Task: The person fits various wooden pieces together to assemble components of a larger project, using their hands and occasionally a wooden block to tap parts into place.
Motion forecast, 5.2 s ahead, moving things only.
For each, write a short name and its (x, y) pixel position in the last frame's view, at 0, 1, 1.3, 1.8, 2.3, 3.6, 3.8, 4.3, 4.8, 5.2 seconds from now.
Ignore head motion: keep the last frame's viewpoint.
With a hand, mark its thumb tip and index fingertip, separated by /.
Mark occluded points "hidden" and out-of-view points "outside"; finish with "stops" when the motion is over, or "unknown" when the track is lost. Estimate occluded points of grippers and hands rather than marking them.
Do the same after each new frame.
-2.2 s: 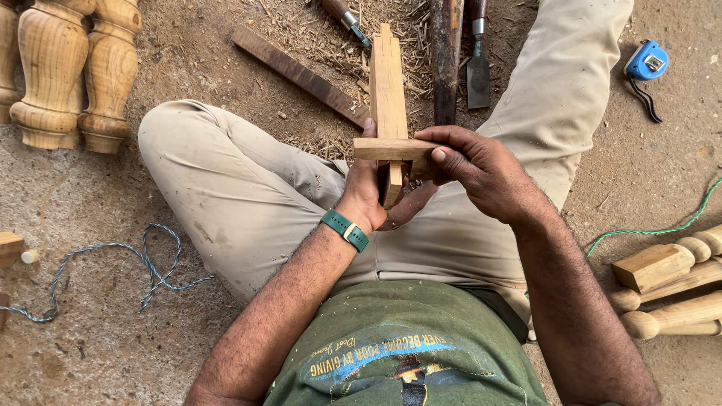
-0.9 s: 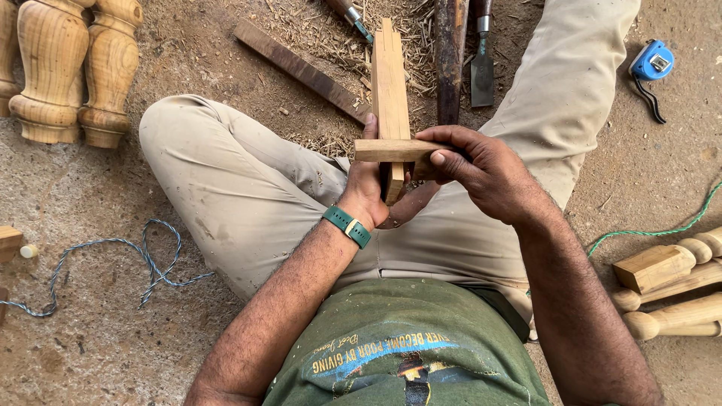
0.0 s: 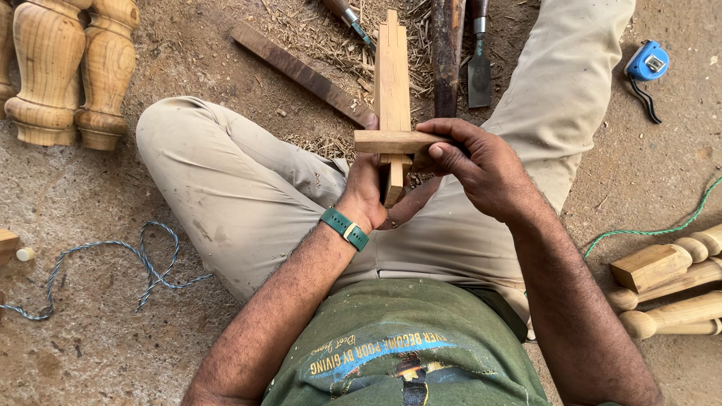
light wooden rail with tenon ends: (394, 104) (457, 108) (457, 109) (444, 121) (383, 158) (388, 171) stops
small wooden marking gauge: (408, 144) outside outside (487, 12) (421, 115) (406, 99) (398, 96) stops
left hand: (365, 120)/(408, 132) (412, 139)/(449, 162) (414, 141)/(452, 164) (406, 145)/(448, 160) (358, 174)/(388, 190) (402, 126)/(380, 99) (404, 124)/(383, 102) stops
right hand: (434, 147)/(423, 127) outside outside (517, 27)/outside (442, 120)/(402, 128) (423, 97)/(416, 96) (411, 95)/(406, 90) (408, 94)/(407, 84) (408, 98)/(406, 88) (410, 96)/(406, 90)

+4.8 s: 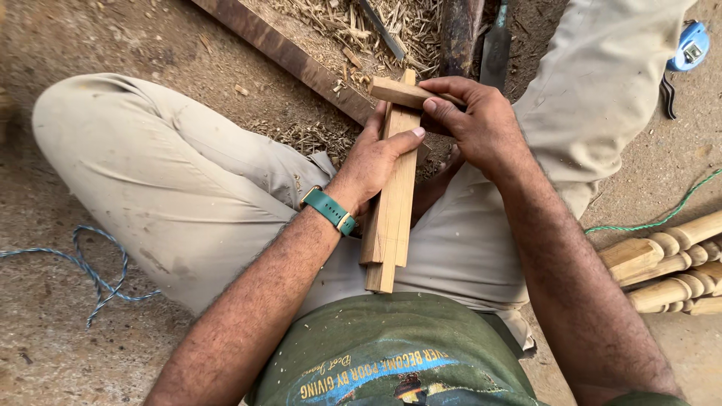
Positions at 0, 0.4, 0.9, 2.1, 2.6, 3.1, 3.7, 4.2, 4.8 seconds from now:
light wooden rail with tenon ends: (395, 186) (396, 185) (395, 186) (407, 201) (409, 202) (396, 176) (387, 171) (388, 169) (396, 173)
small wooden marking gauge: (413, 98) (413, 98) (415, 98) (451, 86) (450, 83) (454, 72) (450, 69) (450, 68) (432, 56)
left hand: (420, 133)/(396, 97) (422, 132)/(394, 96) (421, 134)/(401, 100) (440, 160)/(392, 79) (442, 167)/(390, 78) (422, 143)/(365, 62) (405, 131)/(351, 70) (406, 130)/(352, 71) (418, 135)/(367, 70)
right hand: (427, 103)/(423, 87) (429, 101)/(423, 89) (430, 100)/(424, 88) (473, 80)/(452, 96) (468, 82)/(451, 103) (478, 67)/(460, 87) (476, 65)/(457, 83) (476, 64)/(456, 82) (468, 66)/(453, 50)

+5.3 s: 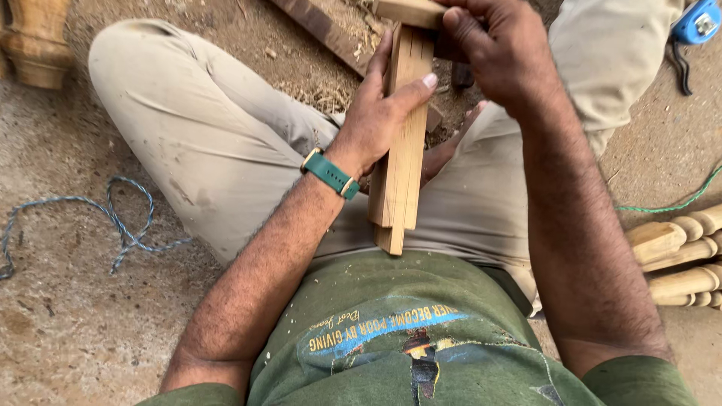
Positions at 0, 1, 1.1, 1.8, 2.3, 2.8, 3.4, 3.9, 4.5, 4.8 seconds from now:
light wooden rail with tenon ends: (405, 133) (403, 128) (403, 127) (402, 129) (398, 121) (399, 118) (399, 116) (398, 112) (361, 105) (350, 94)
small wooden marking gauge: (426, 16) hidden hidden (428, 52) (393, 198) (393, 189) (387, 193) (410, 159) (428, 83) (428, 83)
left hand: (430, 85)/(387, 34) (422, 73)/(406, 46) (421, 70)/(405, 46) (414, 73)/(400, 46) (405, 71)/(403, 58) (401, 66)/(400, 59) (398, 65)/(399, 61) (399, 61)/(395, 53) (341, 48)/(359, 31) (299, 43)/(351, 42)
right hand: (451, 13)/(438, 14) (439, 25)/(432, 32) (437, 20)/(433, 30) (461, 40)/(444, 35) (422, 196)/(412, 174) (416, 187)/(410, 167) (415, 189)/(406, 171) (444, 151)/(432, 133) (422, 116)/(420, 99) (391, 162)/(380, 149)

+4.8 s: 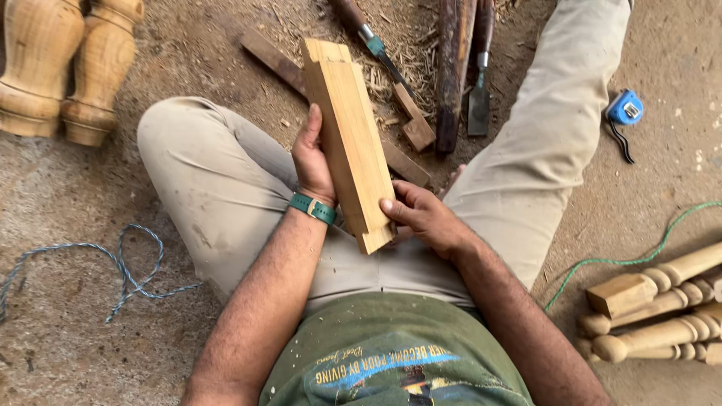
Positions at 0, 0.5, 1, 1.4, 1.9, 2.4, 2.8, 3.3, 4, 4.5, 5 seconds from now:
light wooden rail with tenon ends: (350, 144) (365, 140) (358, 158) (362, 165) (363, 166) (363, 165) (367, 160) (378, 130) (352, 93) (384, 174) (403, 203)
thick turned wooden leg with mortises: (43, 39) (43, 39) (43, 39) (43, 39) (43, 39) (43, 39) (43, 39) (43, 39) (43, 39) outside (86, 38)
left hand: (312, 106)/(351, 106) (324, 105)/(360, 105) (312, 106)/(361, 113) (323, 108)/(370, 114) (323, 109)/(371, 114) (322, 109)/(371, 115) (320, 106)/(371, 117) (369, 111)/(355, 99) (415, 128)/(446, 111) outside (126, 42)/outside
right hand: (384, 199)/(374, 191) (391, 204)/(398, 173) (393, 233)/(391, 205) (389, 239)/(387, 211) (389, 239)/(387, 211) (388, 238)/(386, 209) (393, 227)/(392, 202) (418, 171)/(394, 167) (461, 153)/(471, 103) (402, 211)/(407, 200) (420, 236)/(424, 218)

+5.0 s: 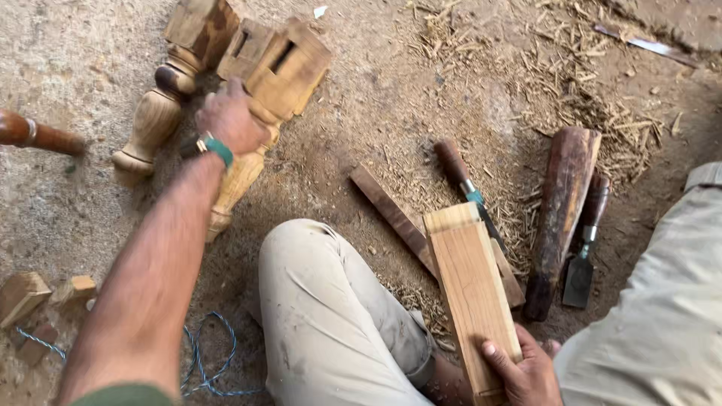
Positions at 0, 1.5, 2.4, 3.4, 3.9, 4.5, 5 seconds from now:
light wooden rail with tenon ends: (474, 302) (448, 303) (497, 333) (528, 294) (526, 325) (524, 340) (500, 296)
thick turned wooden leg with mortises: (254, 130) (308, 251) (242, 98) (260, 122) (279, 145) stops
left hand: (273, 130)/(242, 85) (344, 219)/(345, 188) (257, 109)/(238, 96) (537, 278)/(534, 263) (594, 323)/(544, 241) (606, 351)/(529, 237) (493, 280)/(519, 223)
right hand: (489, 343)/(494, 323) (465, 351)/(466, 324) (528, 387)/(522, 365) (579, 371)/(570, 338) outside outside (546, 382)/(528, 336)

